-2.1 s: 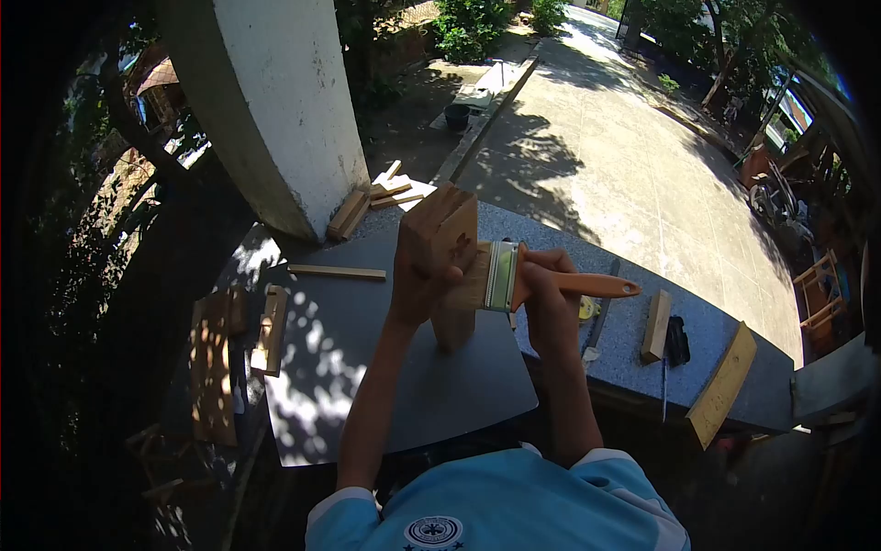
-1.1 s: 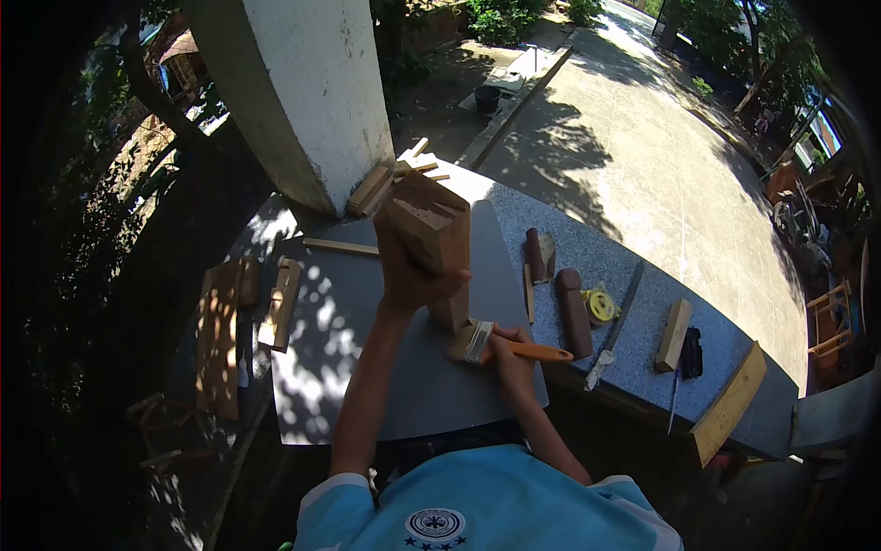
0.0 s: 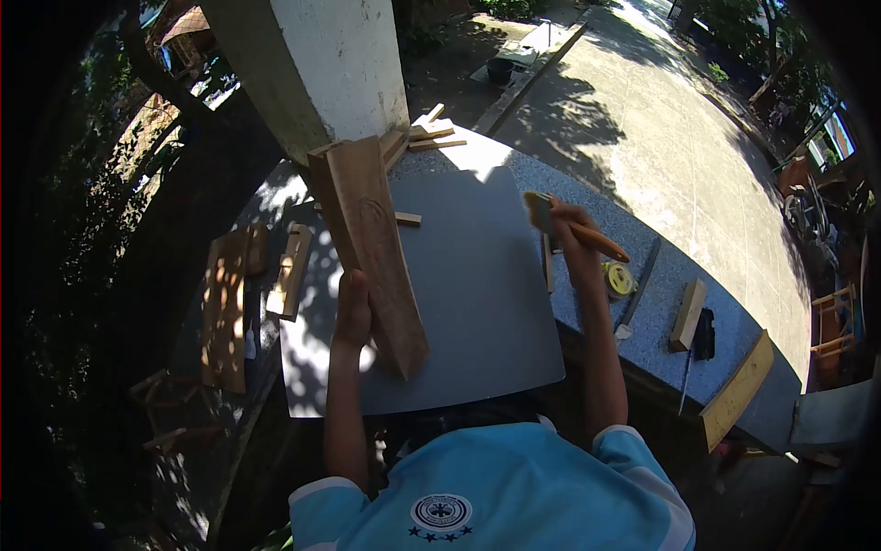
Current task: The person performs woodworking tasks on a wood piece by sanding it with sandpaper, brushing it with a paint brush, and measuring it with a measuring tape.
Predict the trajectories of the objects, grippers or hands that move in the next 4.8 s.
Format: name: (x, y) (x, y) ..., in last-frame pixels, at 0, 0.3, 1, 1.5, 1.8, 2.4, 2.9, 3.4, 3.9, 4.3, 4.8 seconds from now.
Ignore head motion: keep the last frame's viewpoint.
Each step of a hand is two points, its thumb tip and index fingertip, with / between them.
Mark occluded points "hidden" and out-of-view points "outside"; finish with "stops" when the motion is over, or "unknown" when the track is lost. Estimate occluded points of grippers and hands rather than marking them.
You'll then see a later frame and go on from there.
large wooden plank with carved mark: (374, 255) (295, 283) (236, 319) (299, 276) (350, 258) (354, 250) (353, 251) (347, 266) stops
orange-handled paint brush: (567, 226) (410, 301) (330, 322) (362, 380) (355, 426) (584, 368) (587, 340) (524, 274) (456, 290) (501, 163) (481, 154)
thin wooden stick: (402, 218) (402, 218) (402, 218) (402, 218) (402, 218) (402, 218) (402, 218) (402, 218) (402, 218) (402, 218) (349, 202)
left hand: (350, 272)/(386, 259) (311, 313)/(284, 289) (236, 326)/(215, 310) (312, 288)/(278, 258) (382, 261)/(345, 228) (375, 256)/(344, 227) (371, 263)/(340, 232) (370, 358)/(358, 325) (369, 346)/(358, 316) (391, 342)/(395, 317) (411, 222)/(411, 209)
right hand: (553, 218)/(552, 212) (410, 297)/(394, 289) (336, 338)/(324, 340) (366, 394)/(348, 391) (361, 434)/(342, 428) (572, 360)/(572, 353) (572, 333)/(568, 331) (510, 271)/(506, 264) (445, 298)/(440, 294) (493, 162)/(492, 157) (469, 155)/(467, 152)

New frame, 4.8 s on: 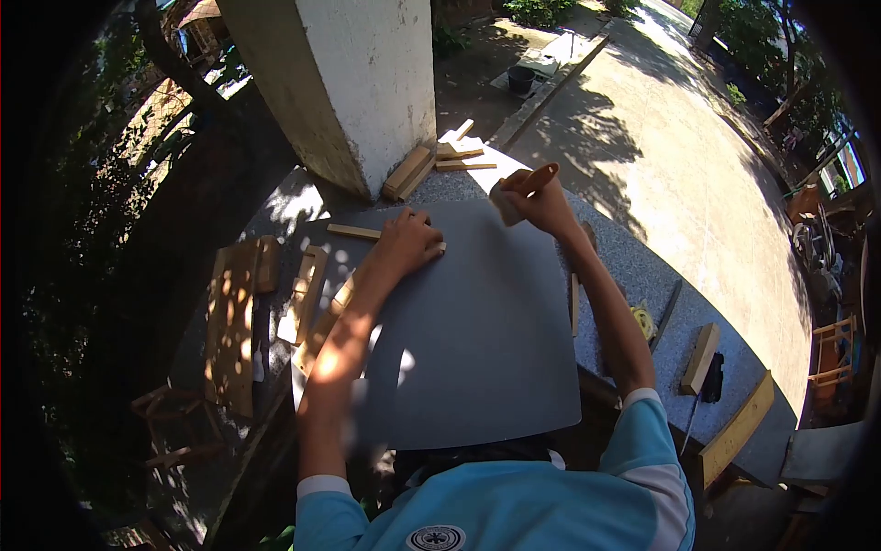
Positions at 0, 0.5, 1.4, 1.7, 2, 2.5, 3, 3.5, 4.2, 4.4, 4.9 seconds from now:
orange-handled paint brush: (520, 191) (507, 192) (529, 327) (528, 327) (529, 325) stops
thin wooden stick: (374, 234) (365, 256) (376, 246) (381, 229) stops
thin wooden stick: (417, 175) (417, 175) (417, 175) (418, 175) (419, 175) (426, 163) (429, 161) (359, 219) (439, 328) (448, 341) (447, 339)
curled brown sandpaper sheet: (589, 237) (589, 237) (589, 237) (589, 237) (589, 237) (589, 237) (589, 237) (589, 237) (581, 250) (578, 230) (446, 304)
left hand: (438, 255)/(438, 240) (428, 272)/(431, 263) (433, 208)/(431, 204) (426, 168)/(419, 164) (415, 192)/(398, 195) (423, 179)/(421, 181) (415, 182)/(410, 177) (335, 235)/(328, 226) (328, 339)/(362, 355) (334, 347)/(376, 371) (350, 361)/(390, 374)
right hand: (507, 191)/(505, 187) (496, 185)/(500, 176) (529, 337)/(543, 316) (529, 335)/(542, 313) (529, 333)/(541, 311) (531, 331)/(543, 315) (531, 331)/(542, 315) (527, 332)/(539, 315) (592, 269)/(599, 257) (580, 245)/(588, 239) (470, 336)/(448, 303)

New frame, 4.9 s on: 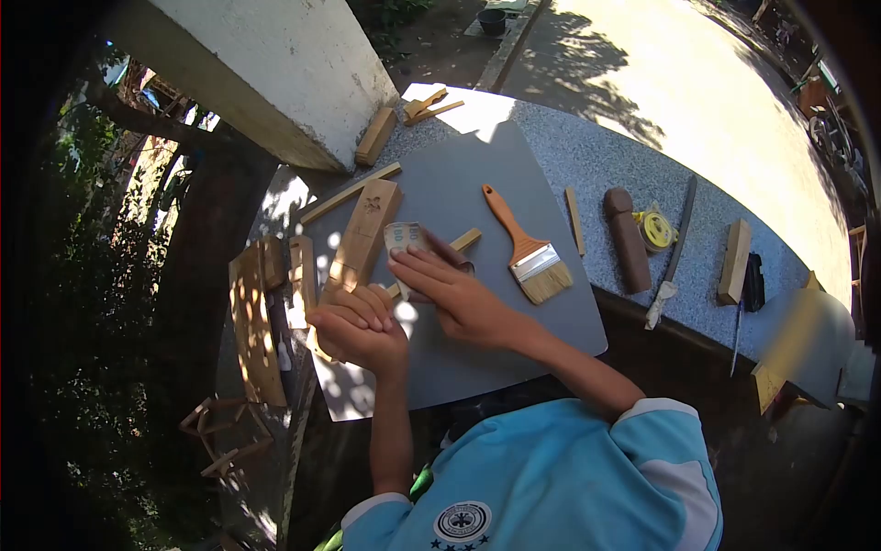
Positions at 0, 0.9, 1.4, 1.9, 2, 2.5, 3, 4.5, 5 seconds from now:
thin wooden stick: (410, 280) (398, 285) (403, 288) (416, 288) (422, 291) (408, 299) (416, 294) (416, 289) (394, 293)
curled brown sandpaper sheet: (424, 248) (458, 221) (470, 225) (459, 230) (425, 253) (415, 266) (430, 261) (426, 348) (445, 362)
left hand: (304, 319)/(353, 326) (310, 309)/(343, 324) (314, 306)/(347, 323) (327, 314)/(356, 341) (339, 319)/(368, 346) (326, 324)/(357, 349) (322, 317)/(350, 335) (434, 377)/(417, 351) (406, 357)/(396, 340)
right hand: (453, 274)/(416, 245) (459, 279)/(422, 233) (463, 266)/(434, 222) (464, 275)/(426, 241) (460, 281)/(420, 250) (454, 302)/(407, 269) (454, 309)/(412, 267) (422, 325)/(426, 348) (423, 370)/(425, 375)

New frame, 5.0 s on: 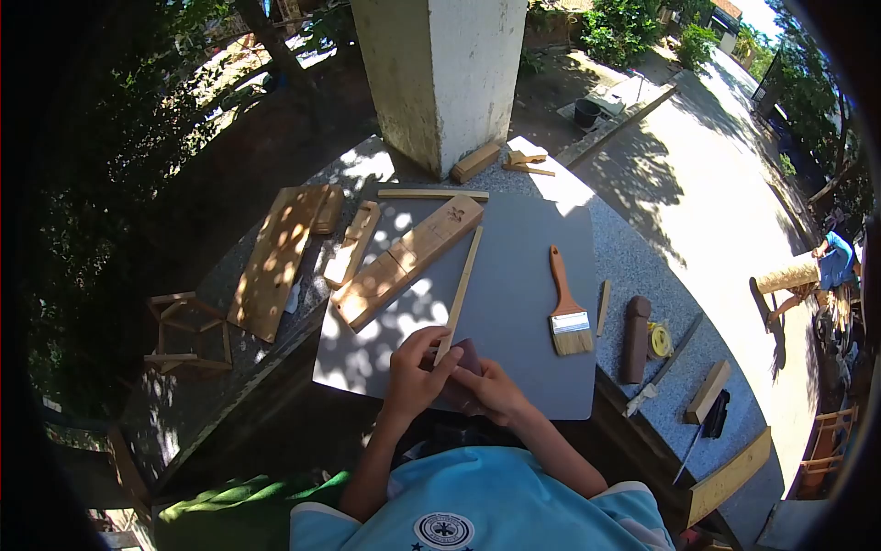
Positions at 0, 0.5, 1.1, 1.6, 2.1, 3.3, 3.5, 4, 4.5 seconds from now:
thin wooden stick: (461, 292) (469, 300) (509, 267) (516, 264) (524, 273) (549, 271) (538, 264) (508, 246) (547, 253)
curled brown sandpaper sheet: (463, 372) (522, 296) (516, 269) (517, 274) (517, 275) (532, 276) (532, 272) (530, 276) (543, 266)
left hand: (447, 349)/(444, 330) (425, 277)/(430, 299) (456, 244)/(461, 285) (469, 251)/(463, 285) (464, 253)/(478, 289) (492, 247)/(500, 280) (479, 213)/(495, 245) (464, 207)/(488, 215) (531, 223)/(557, 204)
right hand: (452, 366)/(446, 374) (522, 323)/(520, 280) (511, 317)/(506, 260) (518, 313)/(516, 263) (517, 322)/(509, 274) (525, 320)/(524, 271) (526, 308)/(526, 257) (516, 308)/(520, 258) (522, 308)/(530, 246)

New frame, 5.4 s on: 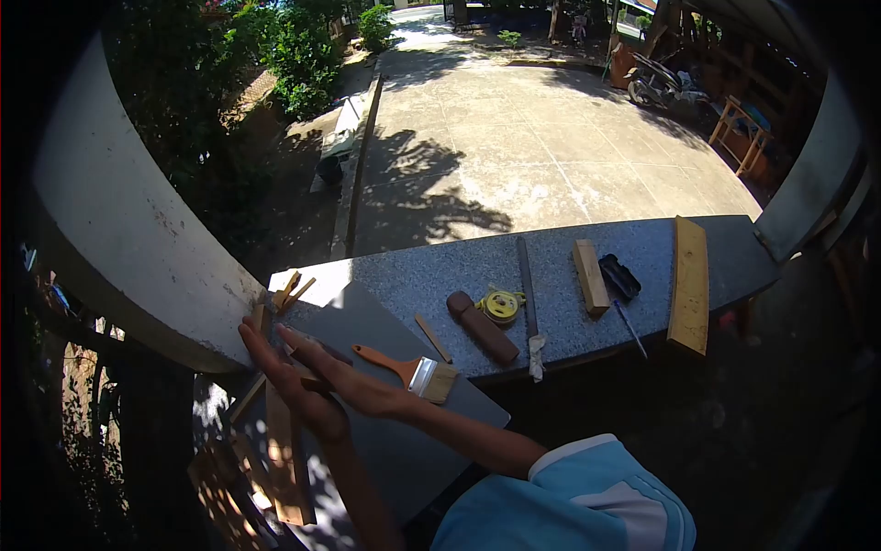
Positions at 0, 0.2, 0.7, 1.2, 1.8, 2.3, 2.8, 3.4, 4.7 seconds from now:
thin wooden stick: (314, 384) (309, 384) (299, 384) (320, 380) (351, 426) (355, 427) (357, 424) (357, 407) (351, 415)
curled brown sandpaper sheet: (319, 353) (344, 367) (347, 378) (363, 356) (324, 368) (331, 399) (336, 394) (337, 349) (325, 361)
right hand: (315, 353)/(286, 330) (334, 361)/(316, 344) (347, 384)/(341, 367) (362, 378)/(341, 351) (328, 395)/(313, 387) (342, 429)/(328, 429) (342, 421)/(330, 419) (341, 397)/(328, 395) (334, 408)/(322, 405)

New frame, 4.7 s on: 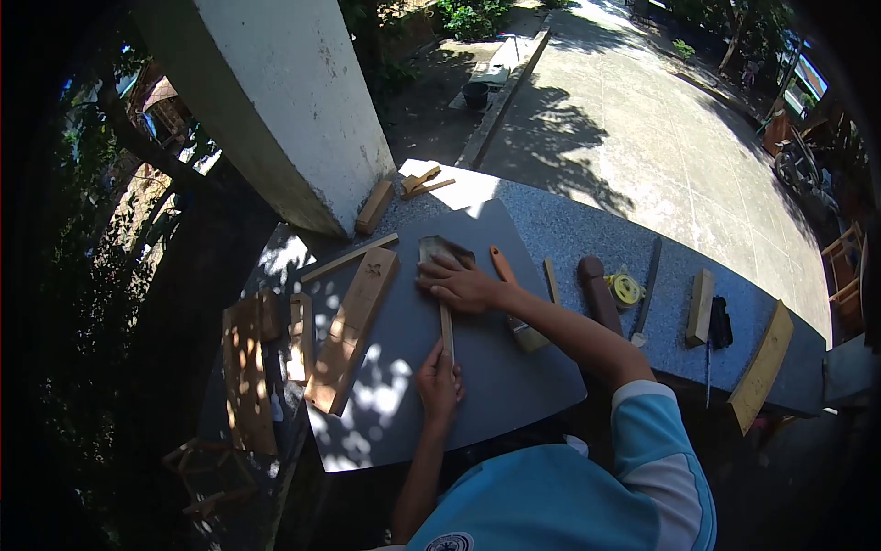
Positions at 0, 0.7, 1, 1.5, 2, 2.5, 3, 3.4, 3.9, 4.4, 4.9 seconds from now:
thin wooden stick: (446, 325) (447, 327) (451, 319) (432, 293) (436, 284) (420, 270) (455, 267) (458, 255) (494, 273) (474, 267) (480, 257)
curled brown sandpaper sheet: (445, 260) (455, 251) (472, 240) (455, 288) (466, 252) (447, 269) (462, 259) (459, 229) (495, 184) (464, 208) (500, 276)
left hand: (447, 352)/(449, 339) (440, 360)/(451, 357) (443, 363)/(449, 348) (437, 293)/(403, 255) (429, 285)/(416, 268) (414, 277)/(398, 262) (448, 258)/(441, 242) (448, 233)/(429, 203) (486, 242)/(485, 221) (459, 240)/(462, 222) (473, 243)/(466, 216)
right hand: (432, 311)/(416, 302) (434, 336)/(417, 330) (450, 262)/(440, 244) (467, 292)/(448, 256) (478, 304)/(440, 246) (468, 282)/(434, 255) (492, 259)/(439, 216) (481, 237)/(448, 202) (516, 242)/(475, 179) (486, 248)/(444, 210) (526, 282)/(493, 234)

